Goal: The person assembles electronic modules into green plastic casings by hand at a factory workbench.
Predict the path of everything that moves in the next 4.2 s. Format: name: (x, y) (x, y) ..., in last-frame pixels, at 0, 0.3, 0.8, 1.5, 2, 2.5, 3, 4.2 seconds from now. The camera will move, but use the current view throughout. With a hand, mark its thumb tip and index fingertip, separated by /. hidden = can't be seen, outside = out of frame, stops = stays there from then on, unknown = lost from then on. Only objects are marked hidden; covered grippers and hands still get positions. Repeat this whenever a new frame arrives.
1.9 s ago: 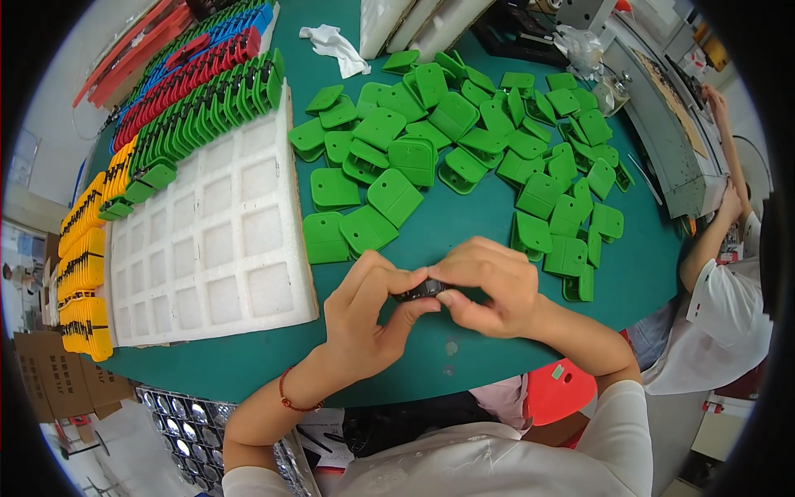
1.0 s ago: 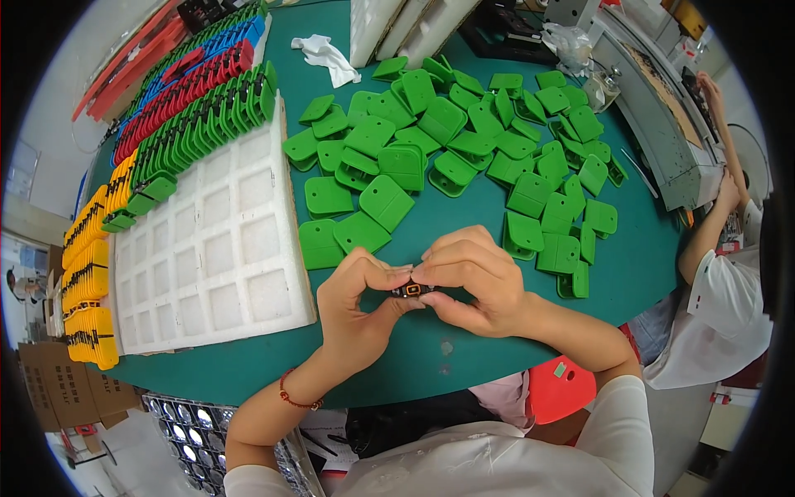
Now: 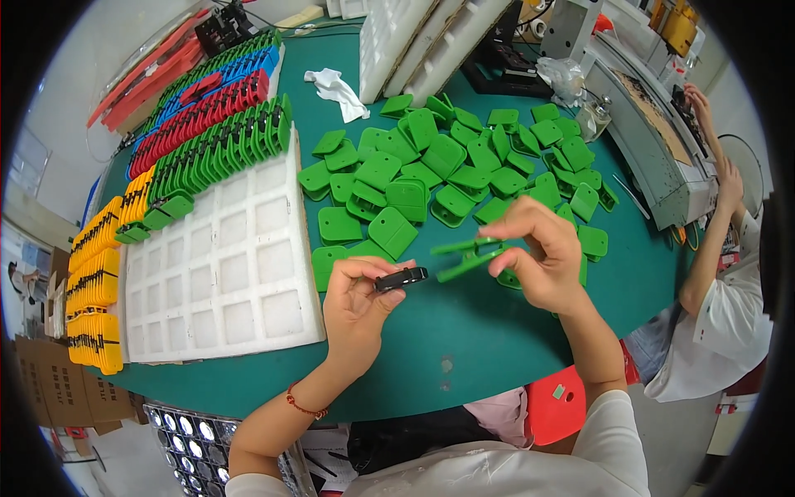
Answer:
black round electronic module: (401, 278) (410, 285) (394, 275) (398, 281) (410, 300) (406, 297) (234, 185) (234, 175)
green plastic clip: (470, 257) (438, 278) (392, 318) (391, 324) (388, 309) (380, 301) (214, 196) (219, 182)
green plastic clip: (509, 276) (509, 276) (502, 267) (458, 226) (469, 251) (445, 289) (265, 180) (251, 168)
black round electronic module: hidden hidden hidden hidden hidden hidden (645, 295) (629, 260)
left hand: (402, 294)/(381, 275) (409, 299)/(388, 279) (382, 271)/(392, 254) (390, 277)/(401, 260) (419, 320)/(402, 286) (419, 311)/(402, 273) (249, 199)/(237, 175) (332, 243)/(316, 180)
right hand: (485, 261)/(488, 232) (459, 293)/(463, 253) (502, 287)/(502, 249) (466, 248)/(471, 201) (476, 287)/(488, 228) (449, 311)/(461, 272) (493, 307)/(505, 255) (622, 270)/(644, 232)

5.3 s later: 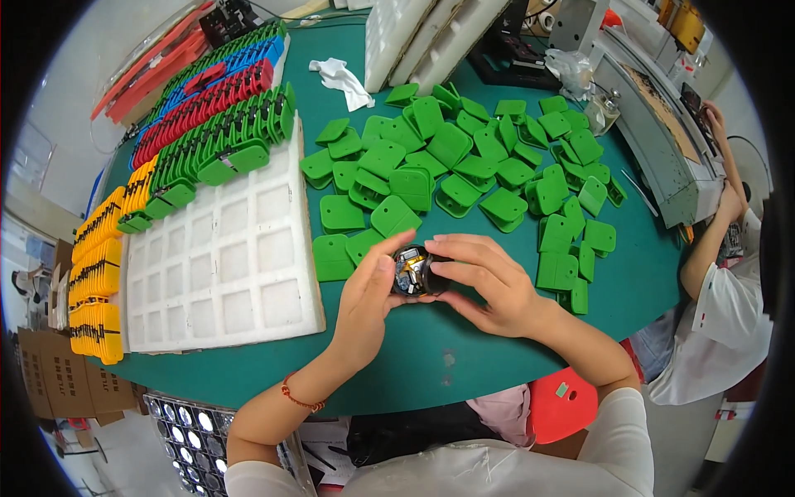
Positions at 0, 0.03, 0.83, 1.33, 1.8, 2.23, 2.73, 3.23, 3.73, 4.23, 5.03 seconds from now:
black round electronic module: (416, 271) (416, 270) (425, 275) (426, 277) (427, 277) (428, 279) (432, 276) (436, 297) stops
left hand: (379, 251)/(416, 242) (380, 252)/(416, 241) (410, 284)/(417, 237) (415, 289)/(420, 245) (418, 290)/(420, 245) (418, 293)/(423, 250) (425, 298)/(425, 269) (435, 311)/(430, 291) (431, 314)/(427, 301) (419, 313)/(425, 298) (434, 313)/(423, 304)
right hand: (445, 298)/(438, 261) (445, 298)/(437, 263) (445, 299)/(437, 273) (447, 300)/(436, 280) (446, 300)/(435, 280) (449, 300)/(436, 282) (445, 308)/(437, 268) (448, 311)/(447, 288) (446, 320)/(445, 298) (440, 321)/(447, 303) (446, 315)/(444, 297)

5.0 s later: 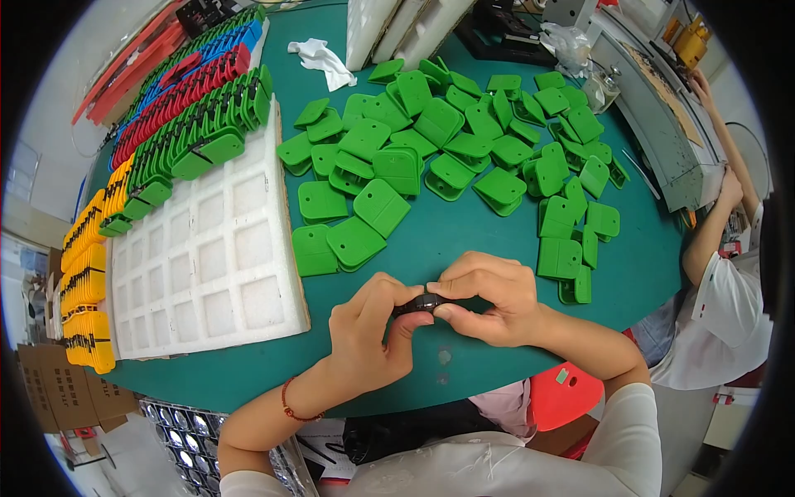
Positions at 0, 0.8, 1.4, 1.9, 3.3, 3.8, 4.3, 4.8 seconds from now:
black round electronic module: (422, 303) (422, 304) (411, 294) (425, 296) (389, 255) (440, 286) (436, 289) (418, 271)
green plastic clip: (501, 191) (501, 191) (501, 191) (501, 191) (432, 283) (493, 218) (447, 253) (401, 313)
left hand: (427, 308)/(414, 299) (433, 311)/(412, 304) (431, 310)/(427, 275) (424, 309)/(413, 292) (386, 269)/(371, 237) (430, 297)/(411, 281) (429, 291)/(422, 272) (412, 280)/(415, 252)
right hand: (441, 310)/(438, 290) (442, 310)/(436, 290) (438, 317)/(448, 247) (440, 308)/(440, 286) (428, 303)/(419, 246) (517, 201)/(480, 175) (472, 235)/(439, 204) (555, 186)/(538, 169)

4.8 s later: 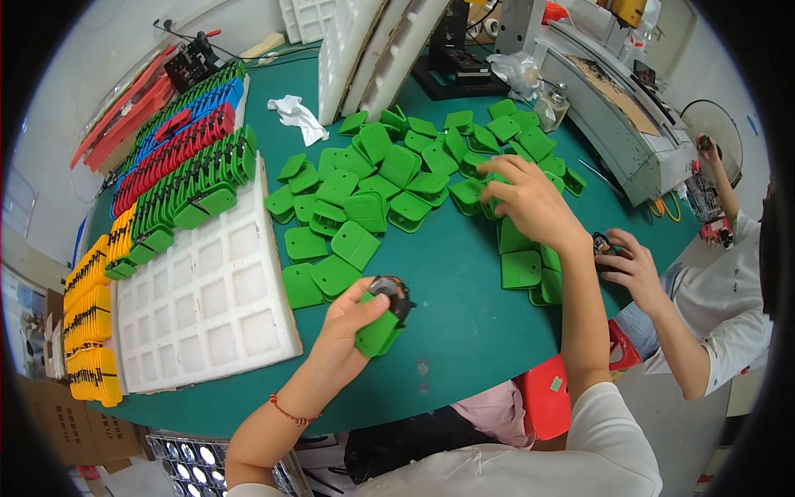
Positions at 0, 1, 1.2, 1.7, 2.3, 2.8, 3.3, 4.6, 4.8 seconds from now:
black round electronic module: (391, 296) (398, 296) (397, 298) (355, 292) (111, 304) (117, 295) hidden (114, 299) (114, 299)
green plastic clip: (378, 331) (387, 327) (385, 327) (356, 323) (117, 322) (121, 310) hidden (115, 314) (115, 314)
green plastic clip: (497, 193) (431, 245) (421, 266) (402, 275) (111, 290) (117, 281) (121, 279) (116, 285) (116, 285)
black round electronic module: (604, 246) (604, 246) (604, 246) (604, 246) (604, 246) (604, 246) (604, 246) (381, 293) (385, 293)
left hand: (386, 302)/(389, 280) (403, 314)/(398, 285) (403, 316)/(397, 285) (387, 304)/(372, 275) (115, 301)/(105, 296) (123, 302)/(108, 290) (123, 309)/(108, 292) (338, 281)/(371, 262) (345, 289)/(362, 252)
right hand: (512, 205)/(493, 193) (447, 245)/(449, 228) (436, 260)/(442, 250) (431, 262)/(417, 244) (438, 245)/(423, 229) (440, 249)/(426, 230) (603, 223)/(610, 200) (409, 321)/(396, 272) (412, 319)/(402, 271)

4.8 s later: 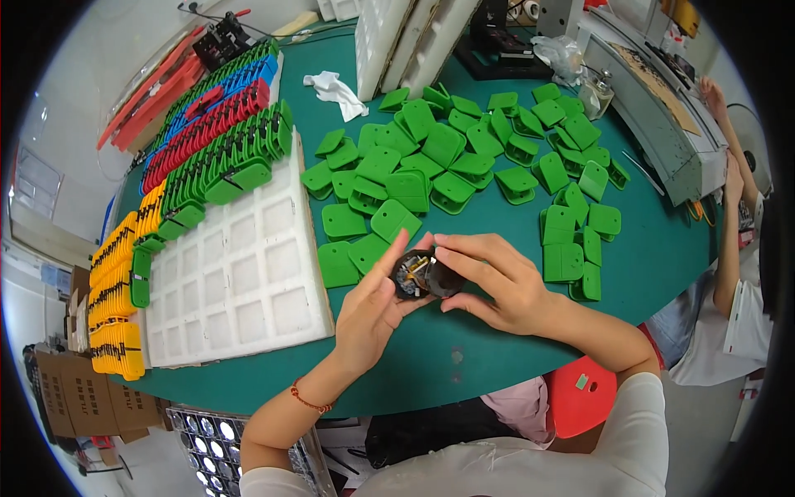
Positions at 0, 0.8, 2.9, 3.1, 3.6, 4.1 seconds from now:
black round electronic module: (422, 275) (438, 290) (443, 329) (442, 326) (445, 311) (429, 310)
left hand: (384, 271)/(403, 233) (419, 297)/(429, 250) (422, 325)/(426, 310) (418, 323)/(425, 309) (436, 319)/(434, 298) (427, 319)/(419, 298)
right hand: (451, 306)/(445, 255) (452, 315)/(443, 274) (444, 339)/(451, 318) (442, 339)/(450, 318) (450, 319)/(450, 293) (444, 322)/(437, 292)

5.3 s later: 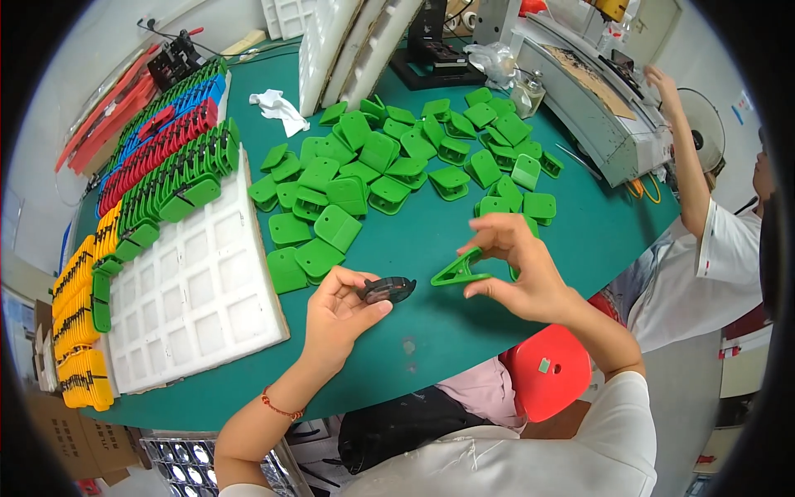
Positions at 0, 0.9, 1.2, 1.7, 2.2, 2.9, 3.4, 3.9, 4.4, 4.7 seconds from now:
black round electronic module: (388, 291) (402, 312) (399, 302) (397, 304) (384, 301) (91, 294) (100, 305) hidden hidden hidden
green plastic clip: (462, 268) (386, 345) (388, 333) (386, 329) (378, 323) (87, 311) (98, 319) hidden hidden hidden
green plastic clip: hidden (523, 261) (444, 255) (397, 275) (387, 273) (96, 276) (103, 287) hidden hidden hidden
black round electronic module: hidden hidden hidden (593, 233) (593, 233) (593, 233) (593, 233) (593, 233) (583, 219) (427, 251)
left hand: (385, 309)/(368, 287) (395, 312)/(405, 294) (403, 324)/(401, 287) (403, 322)/(393, 281) (391, 317)/(379, 279) (105, 289)/(90, 284) (111, 295)/(94, 302) (101, 302)/(80, 313) (288, 275)/(263, 239) (357, 266)/(382, 256)
right hand: (468, 289)/(477, 251) (512, 282)/(546, 257) (466, 243)/(490, 257) (416, 249)/(415, 270) (401, 254)/(401, 273) (410, 248)/(392, 244) (404, 265)/(390, 246) (477, 234)/(474, 195) (575, 232)/(586, 195) (437, 280)/(418, 200)

